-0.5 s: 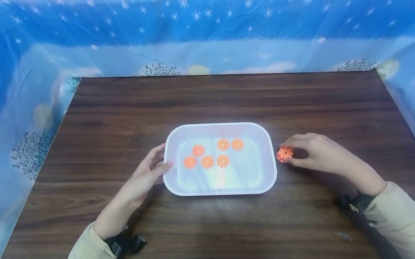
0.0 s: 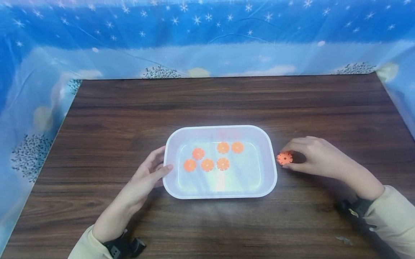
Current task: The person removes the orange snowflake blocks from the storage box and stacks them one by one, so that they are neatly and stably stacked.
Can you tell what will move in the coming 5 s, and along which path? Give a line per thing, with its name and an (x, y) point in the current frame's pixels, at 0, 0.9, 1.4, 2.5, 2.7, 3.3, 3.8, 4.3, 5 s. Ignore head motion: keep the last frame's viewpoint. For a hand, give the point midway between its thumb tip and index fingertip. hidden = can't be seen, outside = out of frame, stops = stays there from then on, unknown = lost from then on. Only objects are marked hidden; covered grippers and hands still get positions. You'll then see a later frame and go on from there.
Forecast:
orange snowflake block: (237, 147) (237, 147) (237, 147) (237, 147) (236, 149) (236, 152) (236, 155) (235, 156) (232, 152)
right hand: (276, 160) (275, 159) (270, 144) (229, 152) (229, 152) (228, 153) (230, 155) (226, 157) (225, 152)

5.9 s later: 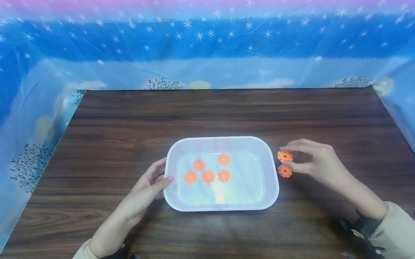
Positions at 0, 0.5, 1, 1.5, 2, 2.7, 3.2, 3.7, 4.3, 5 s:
orange snowflake block: (285, 155) (289, 167) (286, 169) stops
right hand: (276, 156) (279, 167) (278, 169) (278, 170) (277, 168) (271, 153) (248, 150) (222, 165) (217, 174) (216, 177)

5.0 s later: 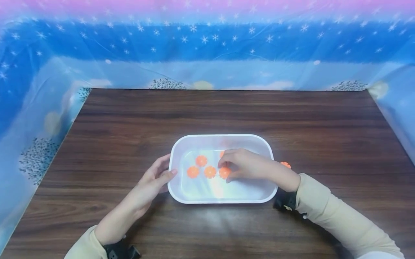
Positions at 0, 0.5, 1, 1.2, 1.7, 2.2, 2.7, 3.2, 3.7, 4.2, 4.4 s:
orange snowflake block: (225, 173) (226, 173) (225, 173) (226, 173) (227, 173) (223, 174) (224, 171) (235, 165) (257, 160) (277, 159) (282, 159)
right hand: (218, 173) (220, 173) (220, 173) (219, 174) (220, 173) (217, 174) (219, 172) (231, 166) (252, 161) (269, 160) (275, 160)

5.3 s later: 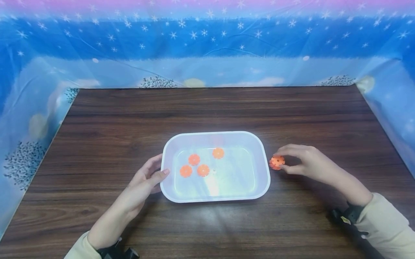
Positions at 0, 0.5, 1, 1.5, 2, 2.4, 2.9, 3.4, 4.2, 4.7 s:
right hand: (272, 161) (272, 162) (271, 163) (270, 163) (269, 164) (270, 162) (267, 152) (250, 142) (218, 149) (212, 153)

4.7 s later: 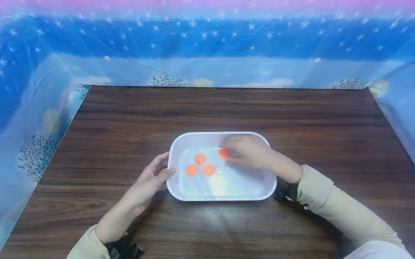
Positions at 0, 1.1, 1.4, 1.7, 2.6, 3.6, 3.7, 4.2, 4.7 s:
orange snowflake block: (224, 153) (221, 160) (221, 160) (221, 162) (221, 162) (229, 153) (234, 152) (261, 150) (279, 154)
right hand: (218, 153) (214, 160) (215, 160) (215, 162) (215, 163) (223, 155) (228, 154) (254, 152) (271, 156)

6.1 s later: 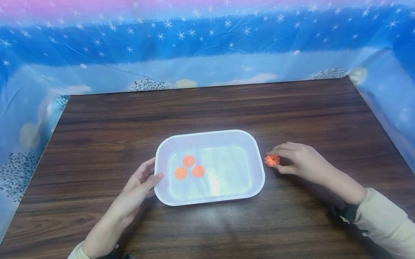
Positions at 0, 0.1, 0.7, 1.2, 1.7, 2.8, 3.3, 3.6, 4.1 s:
right hand: (265, 161) (265, 161) (263, 161) (264, 160) (265, 159) (225, 153) (206, 165) (197, 169) (194, 171)

